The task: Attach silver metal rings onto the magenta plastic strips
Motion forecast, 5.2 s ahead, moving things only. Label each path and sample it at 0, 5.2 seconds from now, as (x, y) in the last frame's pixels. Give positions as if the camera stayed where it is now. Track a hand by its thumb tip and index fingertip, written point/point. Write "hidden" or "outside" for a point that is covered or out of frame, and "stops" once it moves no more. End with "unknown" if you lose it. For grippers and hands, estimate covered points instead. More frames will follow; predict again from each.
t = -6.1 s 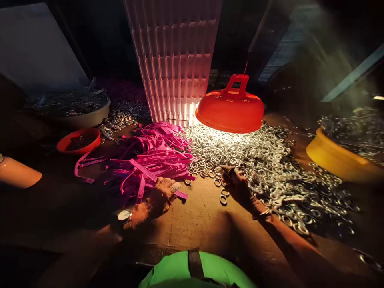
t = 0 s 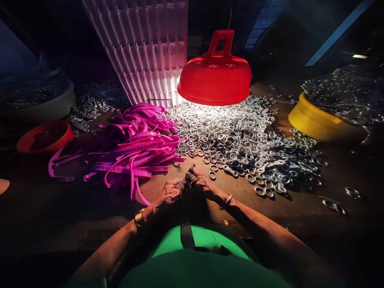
silver ring with clasp: (188, 179) (216, 207)
right hand: (190, 179)/(191, 180) (189, 165)/(189, 167)

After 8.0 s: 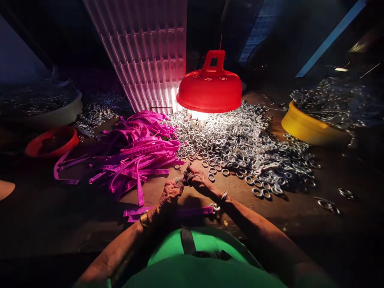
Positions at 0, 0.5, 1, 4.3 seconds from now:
magenta plastic strip: (142, 211) (150, 219) (136, 226) hidden
silver ring with clasp: (185, 177) (188, 196) (193, 214) hidden
left hand: (187, 183)/(186, 188) (181, 199)/(179, 200) (193, 214)/(187, 226) (150, 146)/(152, 144)
right hand: (188, 178)/(187, 177) (189, 208)/(187, 205) (193, 225)/(196, 223) (207, 172)/(201, 171)

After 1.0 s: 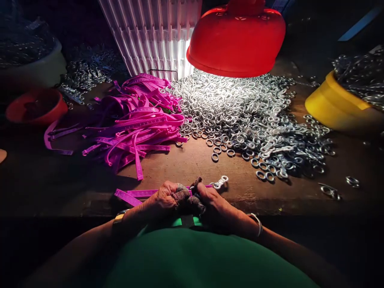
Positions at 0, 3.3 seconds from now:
left hand: (194, 194)/(186, 203) (148, 118)/(150, 116)
right hand: (192, 202)/(195, 200) (211, 151)/(204, 149)

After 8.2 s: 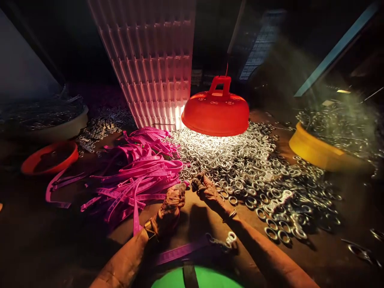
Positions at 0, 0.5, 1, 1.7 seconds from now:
magenta plastic strip: hidden hidden (165, 245) (193, 251)
silver ring with clasp: (195, 184) (193, 191) (190, 195) (200, 257)
right hand: (193, 180)/(194, 182) (196, 193)/(193, 194) (192, 196)/(190, 198) (196, 267)/(198, 269)

